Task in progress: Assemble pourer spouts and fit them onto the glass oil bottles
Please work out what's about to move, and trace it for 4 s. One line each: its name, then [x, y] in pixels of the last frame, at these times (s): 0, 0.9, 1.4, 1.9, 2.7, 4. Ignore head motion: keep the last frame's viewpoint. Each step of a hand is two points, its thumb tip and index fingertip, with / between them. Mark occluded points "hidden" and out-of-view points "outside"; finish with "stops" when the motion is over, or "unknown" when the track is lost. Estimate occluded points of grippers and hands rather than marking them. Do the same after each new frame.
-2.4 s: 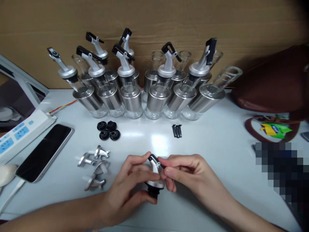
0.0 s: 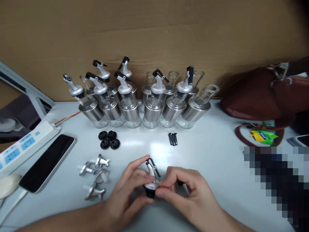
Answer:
assembled silver pourer spout with black lever: [151, 179] [166, 161] [168, 154] [193, 144] [154, 117] [152, 130]
glass oil bottle with steel sleeve: [147, 93] [147, 93] hidden hidden [145, 178] [143, 173]
left hand: [150, 199]/[156, 180] [138, 103]/[160, 75] [147, 74]/[154, 73] unknown
right hand: [153, 184]/[166, 195] [183, 163]/[166, 167] [189, 160]/[167, 151] [241, 159]/[235, 153] [154, 151]/[146, 118] [159, 148]/[144, 146]

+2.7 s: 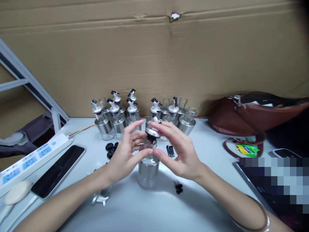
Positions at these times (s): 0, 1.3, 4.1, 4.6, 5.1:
assembled silver pourer spout with black lever: [154, 130] [153, 140] [151, 95] stops
glass oil bottle with steel sleeve: [148, 168] [146, 167] [148, 111] stops
silver spout body: [100, 199] [100, 199] [137, 204] [148, 188] [150, 174]
left hand: [152, 149]/[144, 124] [147, 153]/[150, 143] [135, 208]/[144, 199] [154, 192]/[151, 189] [150, 182]/[154, 179]
right hand: [154, 147]/[149, 125] [157, 148]/[148, 142] unknown

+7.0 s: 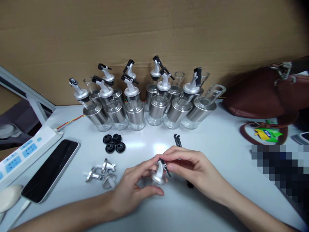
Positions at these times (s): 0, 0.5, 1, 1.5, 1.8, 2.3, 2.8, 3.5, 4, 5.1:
silver spout body: [159, 174] [158, 171] [155, 172] [154, 167] [153, 167] [153, 168] [153, 170] [151, 168] [152, 167] [155, 172]
black plastic lever: [165, 167] [163, 162] [162, 163] [161, 159] [160, 159] [160, 159] [159, 161] [160, 157] [176, 136] [185, 142]
left hand: [162, 195]/[160, 156] [161, 191]/[158, 156] [157, 177]/[156, 159] [154, 171]/[157, 152] [155, 172]/[158, 152] [155, 172]/[157, 153] [156, 174]/[157, 154] [151, 170]/[152, 150] [153, 171]/[155, 157] [149, 168]/[152, 166]
right hand: [166, 166]/[158, 161] [165, 169]/[154, 157] [165, 170]/[152, 159] [165, 166]/[150, 153] [164, 167]/[150, 154] [164, 165]/[152, 157] [163, 170]/[157, 163] [167, 164]/[157, 161] [185, 144]/[177, 141] [155, 159]/[154, 167]

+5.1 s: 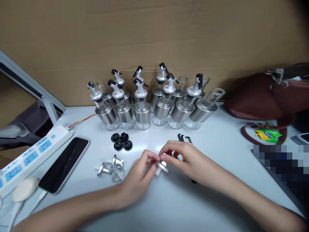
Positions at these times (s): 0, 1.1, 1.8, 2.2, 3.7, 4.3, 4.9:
silver spout body: [162, 166] [187, 157] [170, 167] [169, 165] [165, 162] [164, 163] [163, 166]
black rubber stopper: [127, 146] [167, 178] [157, 167] [158, 165] [158, 165] [163, 169] [164, 172]
left hand: [155, 163]/[159, 161] [155, 162]/[157, 171] [152, 160]/[152, 168] [162, 167]/[156, 161] [154, 171]/[160, 161] [158, 174]/[156, 169] [163, 174]/[160, 167]
right hand: [162, 155]/[160, 162] [191, 153]/[195, 154] [177, 170]/[178, 171] [174, 169]/[172, 168] [166, 163]/[163, 161] [165, 167]/[160, 166] [164, 179]/[156, 169]

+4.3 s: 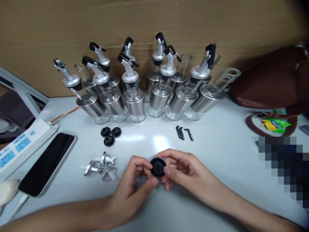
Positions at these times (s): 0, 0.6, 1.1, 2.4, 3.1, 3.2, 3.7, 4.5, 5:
silver spout body: [159, 162] [158, 166] [159, 172] [156, 163] [157, 164] [157, 164] [157, 163] [158, 181] [160, 182]
black rubber stopper: [158, 168] [159, 172] [160, 179] [155, 172] [156, 174] [157, 174] [154, 173] [149, 184] [153, 189]
small black spout cap: hidden hidden hidden hidden [194, 170] [194, 170] [190, 156] [166, 168] [166, 168]
left hand: [152, 176]/[150, 170] [157, 178]/[155, 168] [160, 188]/[154, 172] [160, 178]/[155, 166] [162, 181]/[157, 167] [161, 179]/[157, 167] [157, 175]/[157, 165] [153, 188]/[161, 189] [154, 194]/[162, 164]
right hand: [160, 168]/[155, 164] [159, 182]/[150, 168] [170, 192]/[154, 178] [172, 162]/[176, 161] [188, 160]/[187, 166] [192, 165]/[190, 175] [191, 158]/[188, 162] [168, 165]/[164, 169] [168, 173]/[159, 163]

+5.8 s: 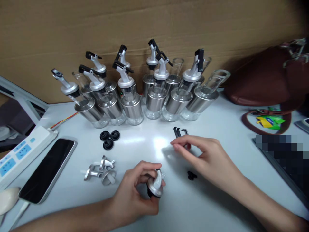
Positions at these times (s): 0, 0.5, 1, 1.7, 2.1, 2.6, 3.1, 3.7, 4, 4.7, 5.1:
silver spout body: [156, 184] [156, 174] [158, 176] [158, 175] [157, 174] [161, 181] [163, 185] [157, 177] [154, 175] [158, 176] [157, 175]
black plastic lever: [185, 131] [186, 133] [163, 151] [159, 159] [159, 159] [164, 166] [166, 171] [161, 163] [159, 163] [161, 162] [163, 163]
black rubber stopper: [152, 193] [155, 183] [157, 185] [157, 184] [156, 183] [156, 188] [157, 192] [153, 186] [151, 185] [155, 184] [154, 183]
small black spout cap: [158, 169] [150, 158] [156, 162] [154, 160] [154, 159] [160, 165] [163, 169] [158, 160] [154, 160] [156, 160] [158, 161]
left hand: [155, 197]/[161, 169] [162, 187]/[152, 179] [164, 191]/[148, 150] [162, 190]/[151, 153] [163, 188]/[156, 155] [163, 196]/[161, 161] [166, 201]/[165, 164] [159, 189]/[159, 157] [158, 187]/[154, 154] [162, 189]/[153, 151] [159, 186]/[158, 157]
right hand: [177, 144]/[173, 150] [193, 138]/[196, 142] [169, 157]/[174, 163] [164, 167]/[170, 174] [163, 170]/[170, 175] [167, 174]/[159, 172] [169, 189]/[161, 178] [161, 175]/[152, 162] [162, 176]/[149, 162] [162, 169]/[149, 157] [162, 171]/[154, 164]

